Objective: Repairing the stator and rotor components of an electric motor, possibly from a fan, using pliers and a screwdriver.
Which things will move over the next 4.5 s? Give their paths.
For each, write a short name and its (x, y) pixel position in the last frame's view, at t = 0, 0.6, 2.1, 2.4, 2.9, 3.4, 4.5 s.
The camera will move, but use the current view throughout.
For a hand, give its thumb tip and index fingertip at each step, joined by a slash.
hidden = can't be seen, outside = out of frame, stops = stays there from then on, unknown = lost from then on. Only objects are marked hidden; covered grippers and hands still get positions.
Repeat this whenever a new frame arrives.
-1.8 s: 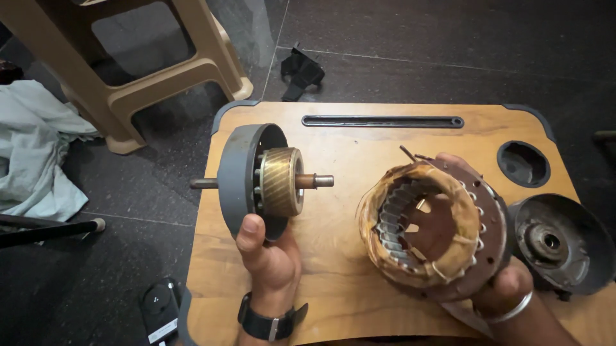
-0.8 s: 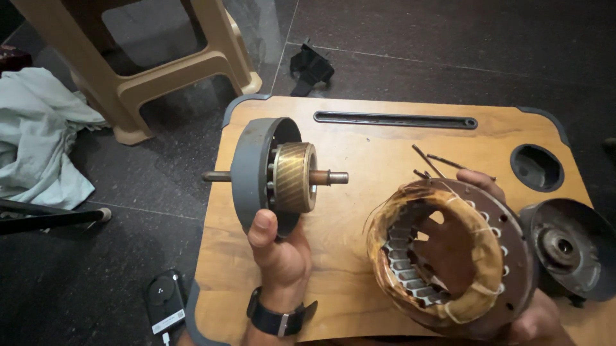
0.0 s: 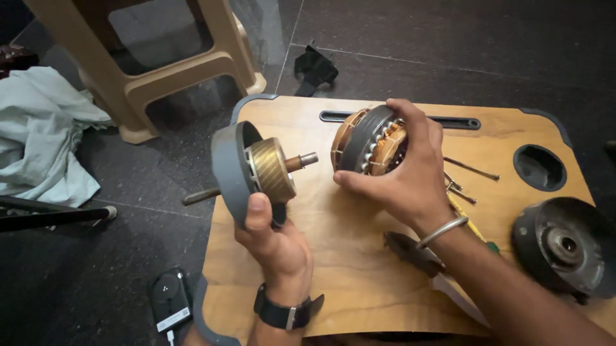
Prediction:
rotor with grey end cover and shaft: (252, 174) (260, 175) (337, 161) (334, 161) (323, 167) (291, 171) (306, 174)
stator with copper windings: (371, 144) (371, 151) (390, 157) (395, 155) (402, 165) (409, 172) (411, 168)
left hand: (255, 200)/(253, 166) (264, 194)/(265, 167) (360, 171)/(320, 145) (349, 171)/(316, 147) (337, 178)/(318, 153) (295, 176)/(290, 165) (341, 214)/(285, 169)
right hand: (343, 181)/(393, 103) (378, 153)/(419, 125) (392, 155)/(412, 184) (403, 142)/(415, 187) (418, 157)/(412, 183) (431, 180)/(432, 173) (429, 177)/(428, 169)

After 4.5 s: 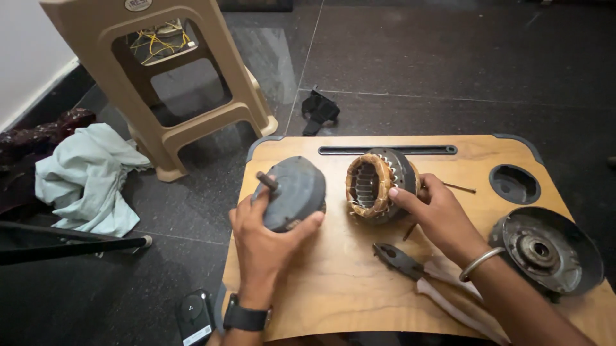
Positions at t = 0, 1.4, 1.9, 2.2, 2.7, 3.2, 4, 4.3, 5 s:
rotor with grey end cover and shaft: (293, 194) (268, 208) (266, 211) (258, 215) (256, 215) (270, 214) stops
stator with copper windings: (382, 185) (398, 205) (402, 207) (398, 205) (396, 208) (409, 206) (384, 200) stops
screwdriver with green handle and yellow shaft: (477, 277) (477, 277) (477, 277) (477, 277) (477, 277) (477, 277) (460, 253) (467, 251) (495, 303)
left hand: (322, 225)/(277, 191) (280, 227)/(247, 199) (274, 232)/(221, 202) (272, 229)/(223, 202) (250, 240)/(199, 220) (420, 262)/(377, 165) (405, 237)/(365, 162) (402, 236)/(361, 162) (401, 233)/(360, 161)
right hand: (394, 191)/(400, 185) (430, 214)/(411, 202) (442, 221)/(419, 202) (425, 226)/(418, 203) (411, 233)/(416, 206) (409, 235)/(419, 209) (476, 273)/(484, 256) (475, 270)/(488, 257) (515, 319)/(514, 294)

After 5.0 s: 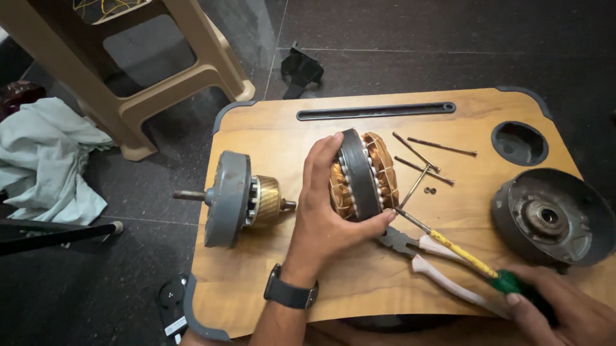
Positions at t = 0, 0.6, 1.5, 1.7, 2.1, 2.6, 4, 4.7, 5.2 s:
screwdriver with green handle and yellow shaft: (491, 275) (489, 263) (501, 257) (500, 259) (506, 260) (503, 261) (476, 231) (418, 206) (418, 206)
left hand: (389, 216)/(338, 133) (385, 223)/(339, 134) (384, 224)/(340, 135) (385, 224)/(341, 136) (391, 227)/(347, 139) stops
right hand: (513, 296)/(512, 269) (512, 281)/(506, 258) (523, 280)/(514, 253) (522, 284)/(516, 255) (531, 284)/(524, 256) (530, 286)/(520, 256) (488, 260)/(498, 232) (404, 209)/(407, 198) (396, 200)/(399, 202)

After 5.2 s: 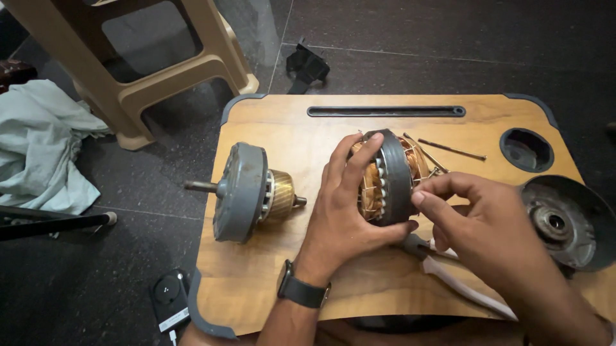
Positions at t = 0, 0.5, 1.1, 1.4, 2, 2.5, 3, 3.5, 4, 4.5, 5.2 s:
left hand: (411, 230)/(378, 136) (413, 231)/(381, 137) (415, 228)/(380, 136) (415, 229)/(380, 136) (415, 231)/(382, 138) (415, 230)/(381, 138) (416, 232)/(383, 138) (416, 230)/(382, 137) (417, 229)/(382, 136) (416, 231)/(372, 133) (417, 226)/(349, 138)
right hand: (417, 200)/(418, 201) (445, 184)/(438, 202) (435, 205)/(440, 197) (447, 190)/(443, 193) (436, 207)/(432, 197) (452, 197)/(444, 194) (454, 199)/(446, 194) (474, 151)/(473, 146) (448, 196)/(444, 184) (462, 178)/(453, 178) (454, 215)/(460, 203)

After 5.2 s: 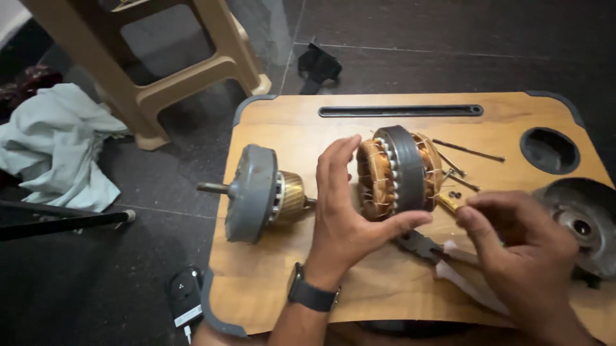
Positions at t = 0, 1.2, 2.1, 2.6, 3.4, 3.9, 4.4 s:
rotor with grey end cover and shaft: (262, 195) (262, 195) (262, 195) (262, 195) (277, 221) (282, 217) hidden
stator with copper windings: (399, 175) (388, 153) (366, 152) (380, 156) (386, 182) (388, 182) (395, 175)
left hand: (425, 225)/(355, 134) (372, 164)/(365, 162) (340, 165)/(343, 172) (355, 168)/(358, 173) (330, 226)/(276, 184) (318, 224)/(280, 188) (358, 199)/(353, 182)
right hand: (466, 213)/(473, 201) (434, 174)/(427, 159) (397, 199)/(393, 165) (406, 205)/(404, 176) (420, 217)/(409, 177) (430, 221)/(413, 184) (421, 177)/(420, 164)

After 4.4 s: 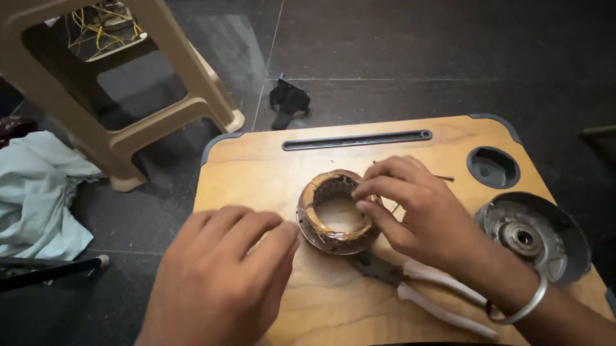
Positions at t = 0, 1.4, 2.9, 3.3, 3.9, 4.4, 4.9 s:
rotor with grey end cover and shaft: hidden (197, 251) (197, 251) (197, 251) (197, 251) (225, 267) (210, 271)
stator with copper windings: (338, 211) (339, 214) (333, 220) (331, 221) (326, 220) stops
left hand: (291, 245)/(284, 229) (326, 213)/(325, 205) (333, 222)/(341, 209) (335, 216)/(333, 208) (332, 212)/(327, 205) (266, 285)/(193, 232) (360, 303)/(349, 294)
right hand: (362, 212)/(360, 199) (369, 180)/(363, 173) (364, 191)/(353, 187) (380, 195)/(374, 185) (376, 194)/(369, 190) (394, 219)/(384, 215) (382, 208)/(376, 200)

